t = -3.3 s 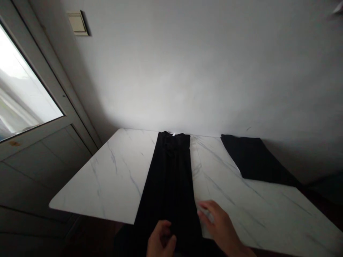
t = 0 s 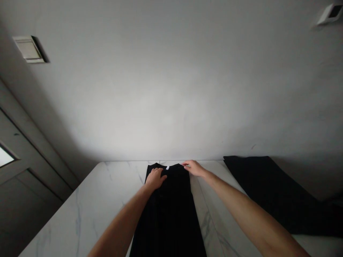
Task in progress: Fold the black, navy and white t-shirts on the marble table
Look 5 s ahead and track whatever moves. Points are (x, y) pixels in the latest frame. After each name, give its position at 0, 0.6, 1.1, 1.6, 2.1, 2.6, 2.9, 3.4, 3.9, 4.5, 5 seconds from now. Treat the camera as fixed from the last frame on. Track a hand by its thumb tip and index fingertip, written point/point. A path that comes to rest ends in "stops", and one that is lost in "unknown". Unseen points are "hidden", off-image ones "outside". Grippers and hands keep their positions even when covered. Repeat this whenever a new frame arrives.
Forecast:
black t-shirt: (167, 218) (168, 213) (169, 212) (171, 213) (170, 214) (169, 210) (169, 211) (170, 211) (170, 211) (170, 210) (170, 208)
right hand: (185, 167)/(181, 166) (180, 171)/(183, 171) (180, 170)/(182, 171) (180, 170)/(182, 171) (180, 169)/(182, 169) (182, 170)/(186, 169) (181, 168)/(185, 168) (184, 166)/(185, 165) (153, 167)/(154, 166) (148, 165)/(150, 164) (156, 169)/(160, 170)

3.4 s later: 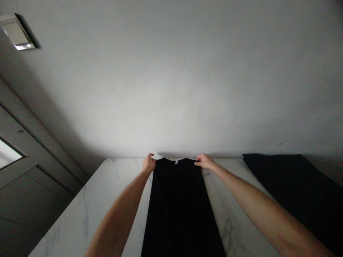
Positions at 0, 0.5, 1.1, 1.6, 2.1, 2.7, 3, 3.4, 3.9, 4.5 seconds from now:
left hand: (154, 159)/(154, 156) (161, 188)/(161, 177) (161, 187)/(157, 176) (161, 175)/(161, 167) (163, 177)/(161, 167) (165, 178)/(161, 167) (167, 179)/(167, 168) (169, 176)/(169, 169) (188, 214)/(182, 203) (173, 197)/(176, 199)
right hand: (194, 164)/(196, 162) (161, 166)/(162, 164) (156, 162)/(158, 162) (165, 167)/(168, 168) (167, 171)/(169, 169) (168, 175)/(176, 176) (170, 170)/(173, 170) (180, 175)/(177, 174) (216, 169)/(211, 174) (176, 176)/(179, 176)

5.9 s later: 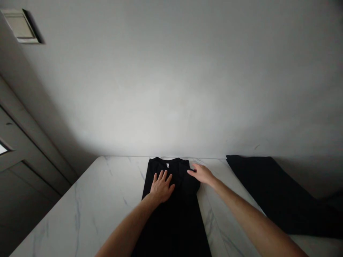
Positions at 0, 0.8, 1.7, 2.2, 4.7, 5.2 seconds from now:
left hand: (173, 184)/(171, 173) (180, 177)/(177, 179) (175, 190)/(171, 180) (164, 194)/(159, 179) unknown
right hand: (188, 172)/(188, 169) (172, 164)/(173, 163) (186, 161)/(185, 163) (186, 160)/(185, 157) unknown

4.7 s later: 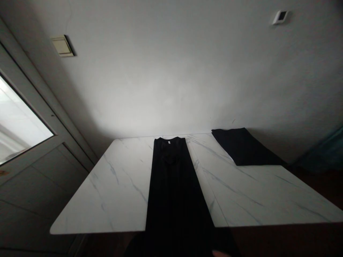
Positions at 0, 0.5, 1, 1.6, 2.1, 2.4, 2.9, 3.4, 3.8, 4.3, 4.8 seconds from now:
black t-shirt: hidden hidden (173, 182) (173, 168) (173, 168) (173, 167) (172, 165) (173, 167) stops

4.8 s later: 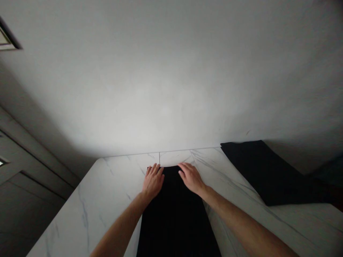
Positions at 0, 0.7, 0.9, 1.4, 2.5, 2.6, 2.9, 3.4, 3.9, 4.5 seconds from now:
left hand: (161, 174)/(162, 167) (163, 180)/(162, 169) (152, 210)/(150, 195) (138, 251)/outside (177, 234)/(172, 210) (180, 235)/(175, 211) (193, 232)/(187, 208) (191, 230)/(186, 206) (187, 226)/(182, 205) (194, 219)/(189, 200)
right hand: (180, 171)/(178, 164) (175, 181)/(178, 167) (175, 177)/(176, 165) (148, 169)/(150, 171) (172, 182)/(171, 171) (182, 174)/(180, 168) (191, 166)/(190, 170) (186, 165)/(190, 171) (187, 166)/(188, 168) (183, 173)/(179, 165)

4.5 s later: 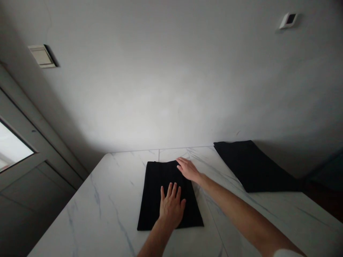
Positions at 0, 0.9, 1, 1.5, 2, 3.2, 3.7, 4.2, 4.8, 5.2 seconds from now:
black t-shirt: (169, 194) (169, 194) (169, 194) (169, 194) (171, 216) (175, 228) (179, 223) (286, 218) (249, 168) (247, 170)
left hand: (184, 199)/(182, 186) (205, 237)/(204, 217) (165, 205)/(165, 194) (142, 213)/(140, 220) (145, 251)/(140, 236) (151, 185)/(149, 188) (159, 185)/(161, 180) (256, 184)/(252, 177) (222, 143)/(223, 143) (219, 142)/(218, 142)
right hand: (178, 165)/(175, 159) (177, 173)/(179, 162) (183, 173)/(184, 162) (199, 218)/(202, 223) (210, 245)/(210, 237) (177, 176)/(181, 180) (193, 175)/(191, 173) (326, 189)/(314, 186) (249, 140)/(250, 141) (253, 142)/(252, 141)

